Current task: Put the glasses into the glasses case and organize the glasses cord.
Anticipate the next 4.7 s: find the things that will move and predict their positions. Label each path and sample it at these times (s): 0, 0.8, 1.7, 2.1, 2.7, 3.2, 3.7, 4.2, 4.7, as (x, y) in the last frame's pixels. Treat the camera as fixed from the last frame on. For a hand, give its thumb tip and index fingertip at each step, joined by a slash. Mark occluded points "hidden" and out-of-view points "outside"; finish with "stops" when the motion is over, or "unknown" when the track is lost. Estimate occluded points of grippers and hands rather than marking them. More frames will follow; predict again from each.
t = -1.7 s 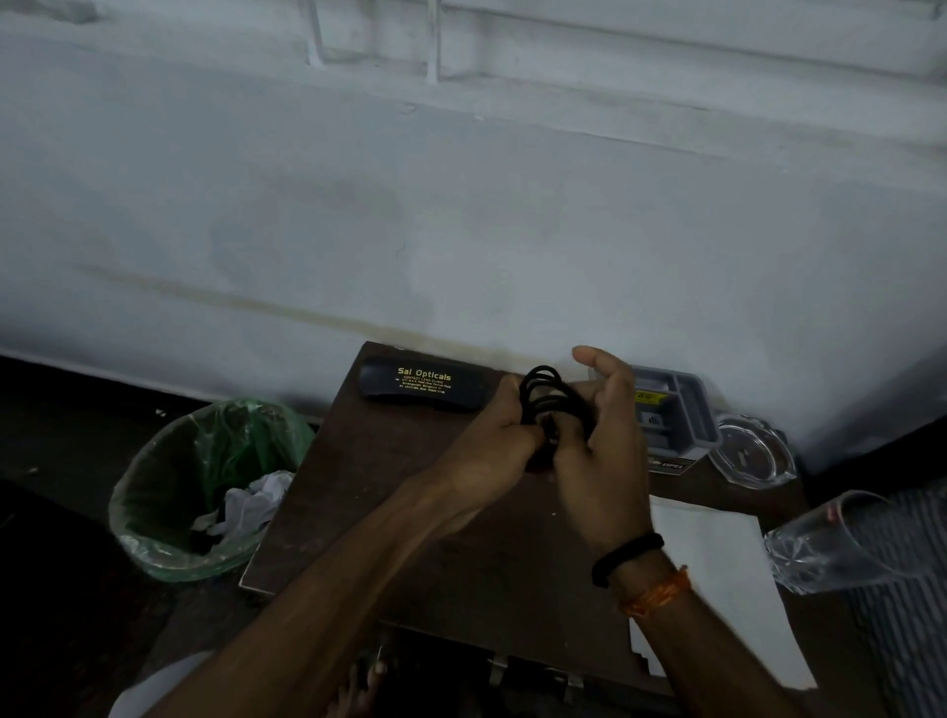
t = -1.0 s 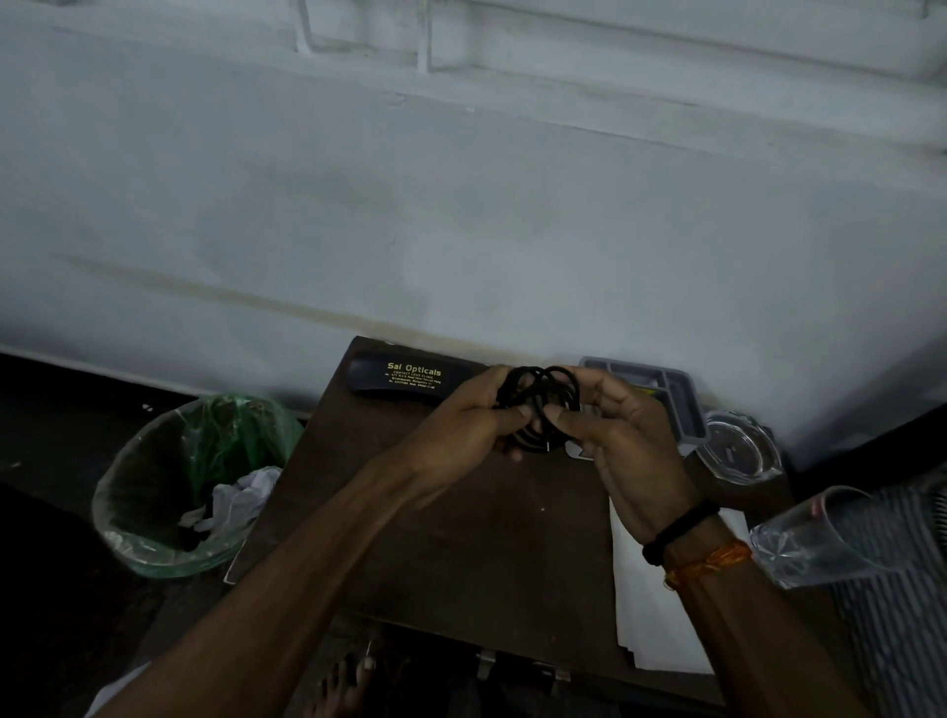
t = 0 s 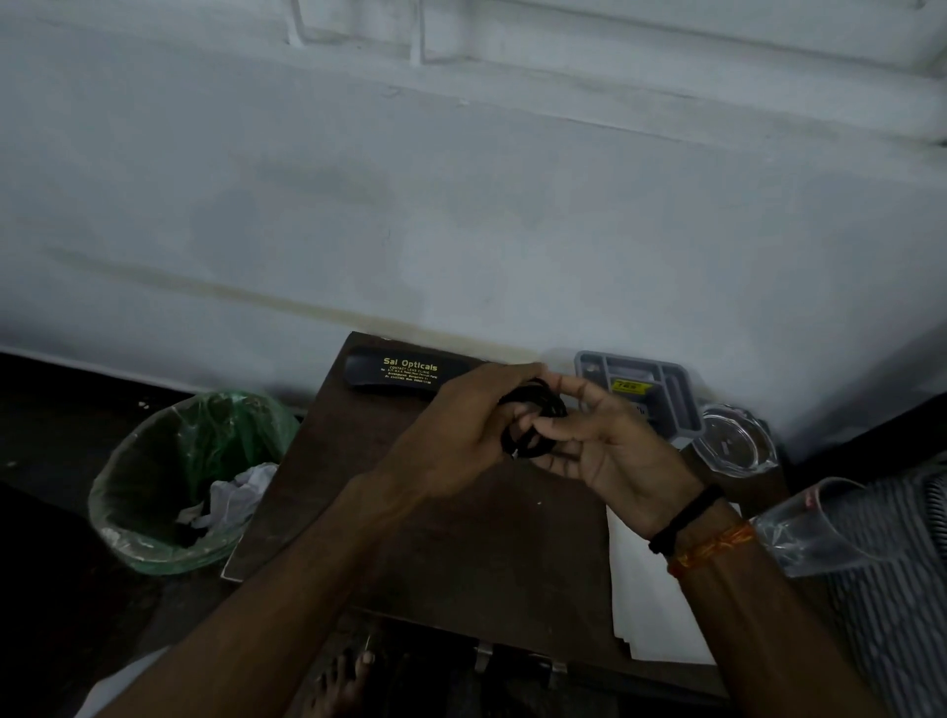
black coiled cord: (533, 417) (533, 426) (534, 425) (543, 427) (539, 415) (528, 436) (510, 446) (508, 440) (512, 415)
left hand: (523, 401)/(541, 352) (530, 424)/(530, 385) (527, 394)/(549, 378) (529, 400)/(545, 369) (526, 392)/(547, 362) (521, 414)/(540, 400) (505, 417)/(522, 430) (490, 419)/(503, 415) (490, 420)/(488, 410)
right hand: (535, 430)/(529, 381) (535, 417)/(535, 400) (575, 406)/(548, 394) (538, 416)/(526, 407) (574, 406)/(556, 378) (543, 446)/(545, 412) (530, 455)/(531, 411) (531, 432)/(536, 429) (521, 427)/(532, 405)

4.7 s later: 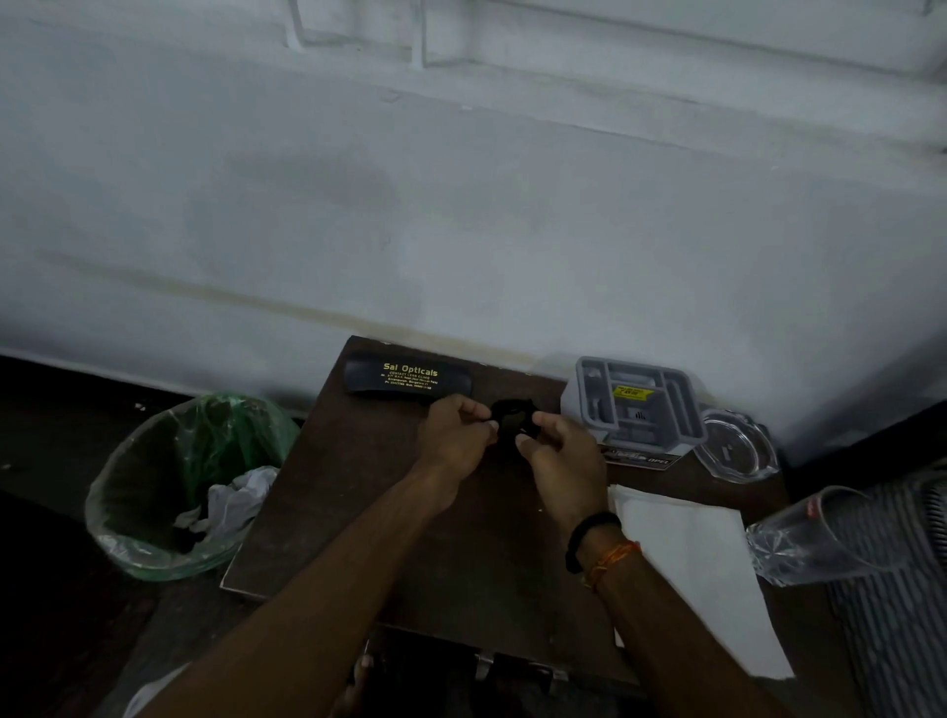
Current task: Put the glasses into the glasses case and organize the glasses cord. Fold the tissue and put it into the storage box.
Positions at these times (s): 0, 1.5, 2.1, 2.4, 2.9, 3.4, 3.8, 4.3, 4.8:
white tissue bunch: (698, 570) (696, 587) (690, 585) (685, 586) (696, 582) (694, 596) (687, 600) (688, 598) (723, 577)
left hand: (491, 426)/(489, 416) (635, 557)/(630, 536) (635, 551)/(634, 531) (632, 551)/(629, 530) (627, 552)/(613, 516) (615, 556)/(607, 528) (618, 565)/(611, 542) (607, 550)/(607, 543) (616, 512)/(595, 515)
right hand: (522, 434)/(534, 411) (729, 607)/(758, 607) (727, 596)/(715, 561) (683, 575)/(733, 528) (746, 569)/(748, 516) (738, 611)/(734, 574) (721, 604)/(741, 572) (738, 595)/(745, 566) (756, 572)/(751, 551)

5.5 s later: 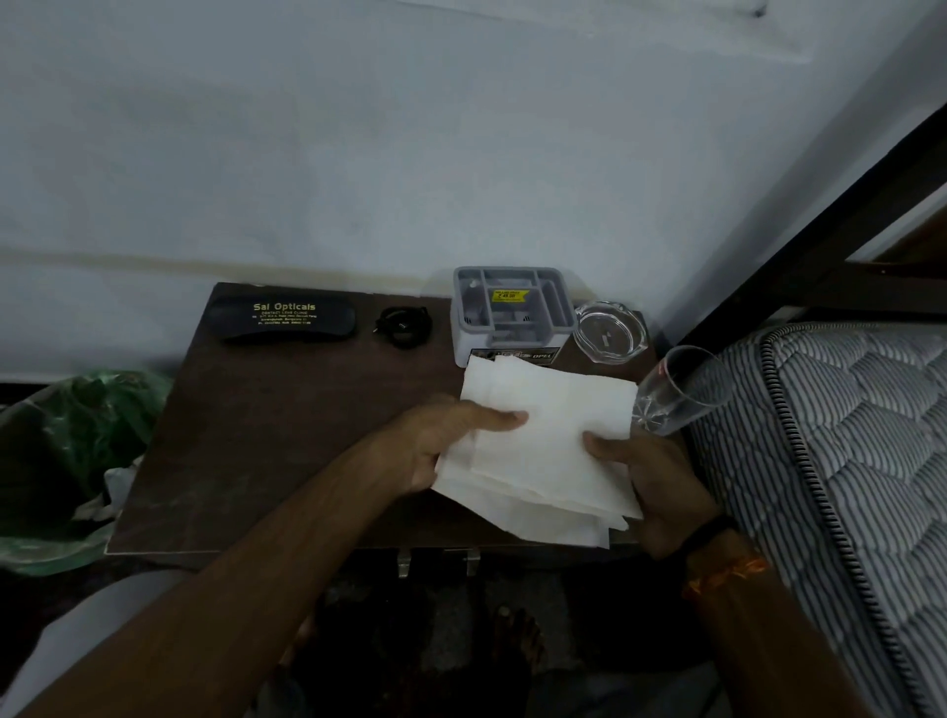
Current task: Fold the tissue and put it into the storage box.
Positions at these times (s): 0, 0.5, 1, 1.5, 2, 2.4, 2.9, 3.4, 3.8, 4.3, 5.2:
white tissue bunch: (545, 438) (485, 391) (405, 344) (389, 350) (398, 389) (394, 374) (404, 357) (414, 370) (406, 360) (419, 356) (418, 330)
left hand: (526, 429)/(523, 427) (456, 397)/(466, 351) (382, 381)/(375, 326) (366, 375)/(357, 330) (375, 403)/(357, 375) (364, 372)/(367, 350) (365, 368)/(390, 346) (353, 368)/(370, 358) (357, 352)/(350, 348) (349, 327)/(353, 350) (394, 331)/(412, 321)
right hand: (584, 440)/(574, 418) (523, 397)/(512, 372) (409, 378)/(420, 324) (393, 372)/(408, 323) (405, 399)/(407, 374) (409, 375)/(412, 341) (421, 359)/(421, 321) (444, 346)/(429, 345) (460, 354)/(450, 353) (484, 340)/(469, 343) (428, 345)/(424, 337)

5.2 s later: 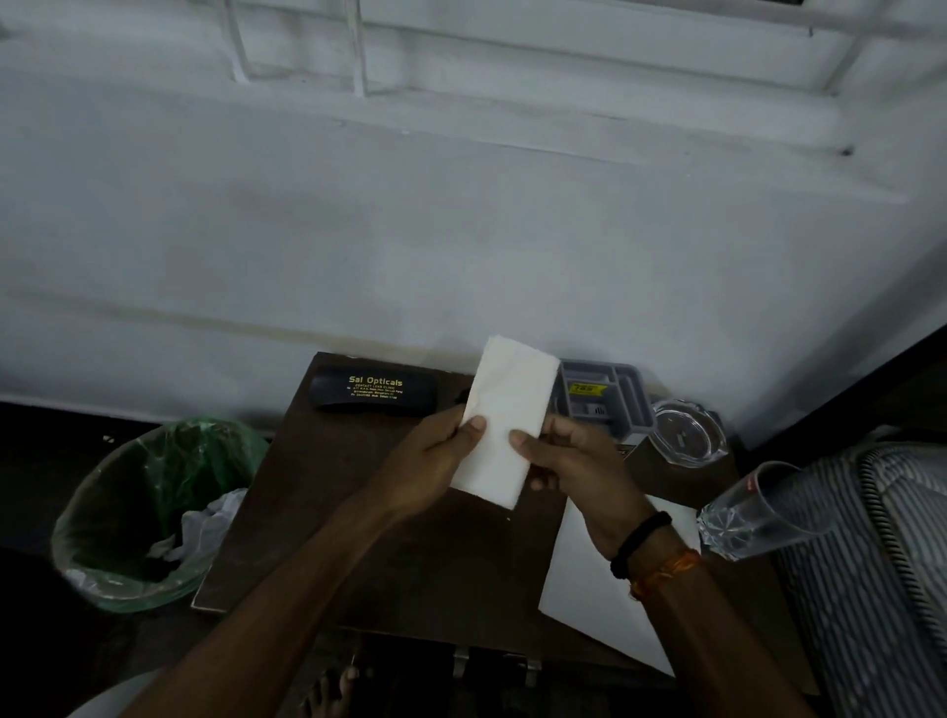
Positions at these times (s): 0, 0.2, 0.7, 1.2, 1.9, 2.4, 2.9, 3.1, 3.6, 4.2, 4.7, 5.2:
white tissue bunch: (506, 420) (512, 411) (595, 317) (614, 309) (607, 318) (607, 322) (596, 335) (604, 332) (597, 344) (592, 351) stops
left hand: (484, 420)/(499, 411) (492, 419)/(497, 403) (574, 345)/(570, 328) (585, 364)/(578, 326) (585, 365)/(574, 327) (574, 375)/(566, 338) (571, 376)/(565, 349) (576, 373)/(572, 341) (575, 374)/(573, 339) (571, 371)/(564, 344) (570, 368)/(566, 348) (549, 376)/(533, 358)
right hand: (516, 438)/(510, 427) (522, 427)/(525, 411) (598, 367)/(603, 354) (606, 354)/(617, 360) (608, 361)/(620, 365) (602, 365)/(613, 352) (602, 366)/(616, 363) (617, 347)/(626, 340) (608, 362)/(619, 352) (607, 366)/(616, 353) (608, 361)/(621, 348) (644, 402)/(643, 407)

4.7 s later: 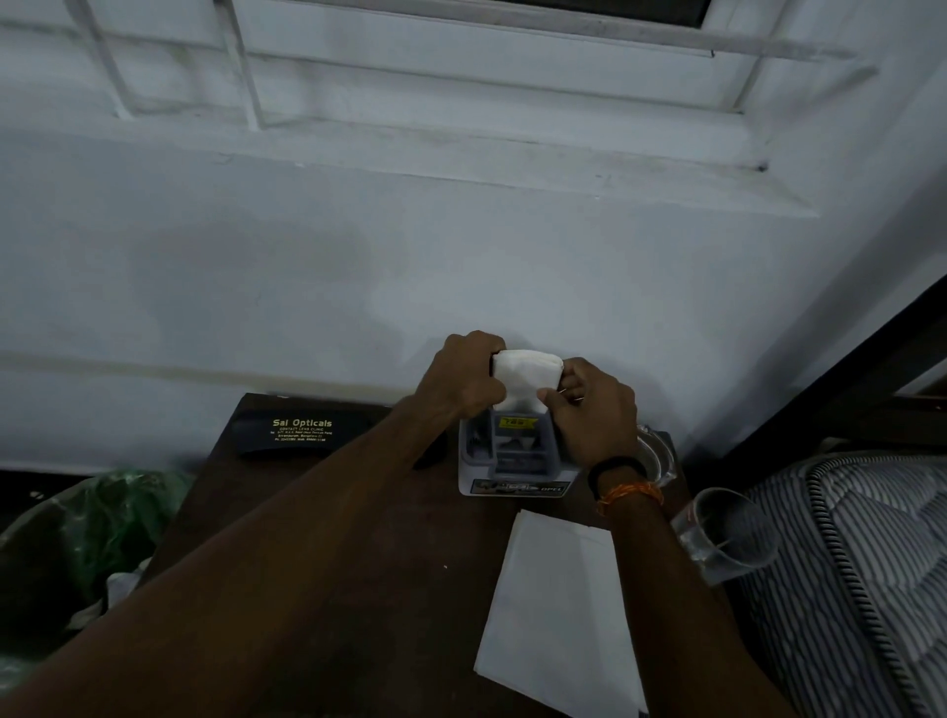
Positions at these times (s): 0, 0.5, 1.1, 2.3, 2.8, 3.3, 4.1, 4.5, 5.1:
white tissue bunch: (561, 610) (561, 610) (568, 618) (482, 536) (447, 503) (442, 511) (436, 498) (445, 477) (435, 482)
left hand: (503, 399)/(498, 378) (476, 410)/(456, 393) (509, 561)/(497, 545) (443, 511)/(440, 480) (424, 516)/(409, 493) (416, 508)/(405, 489) (389, 505)/(415, 473) (389, 475)/(406, 466) (388, 485)/(395, 477)
right hand: (542, 389)/(556, 374) (574, 433)/(574, 439) (624, 627)/(646, 611) (504, 557)/(512, 517) (452, 522)/(470, 471) (450, 526)/(467, 486) (460, 512)/(454, 481) (473, 500)/(465, 474) (516, 459)/(491, 470)

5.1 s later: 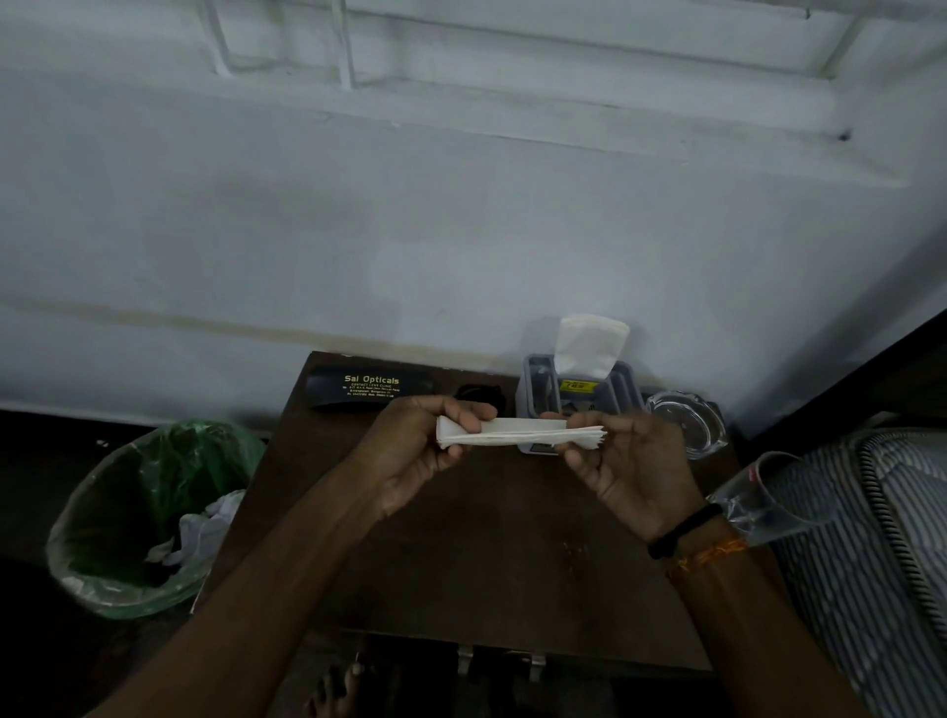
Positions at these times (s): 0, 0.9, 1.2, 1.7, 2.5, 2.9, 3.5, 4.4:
white tissue bunch: (521, 432) (549, 435) (516, 473) (516, 422) (611, 329) (608, 334) (604, 355) (601, 358)
left hand: (472, 434)/(485, 426) (473, 438)/(477, 436) (521, 477)/(529, 444) (519, 423)/(521, 390) (582, 367)/(569, 358) (587, 378)/(571, 368) (584, 392)/(577, 364) (571, 384)/(577, 349)
right hand: (592, 416)/(569, 424) (599, 410)/(598, 396) (552, 436)/(553, 417) (543, 452)/(542, 427) (619, 371)/(622, 364) (614, 375)/(620, 376) (591, 399)/(615, 376) (605, 380)/(620, 368)

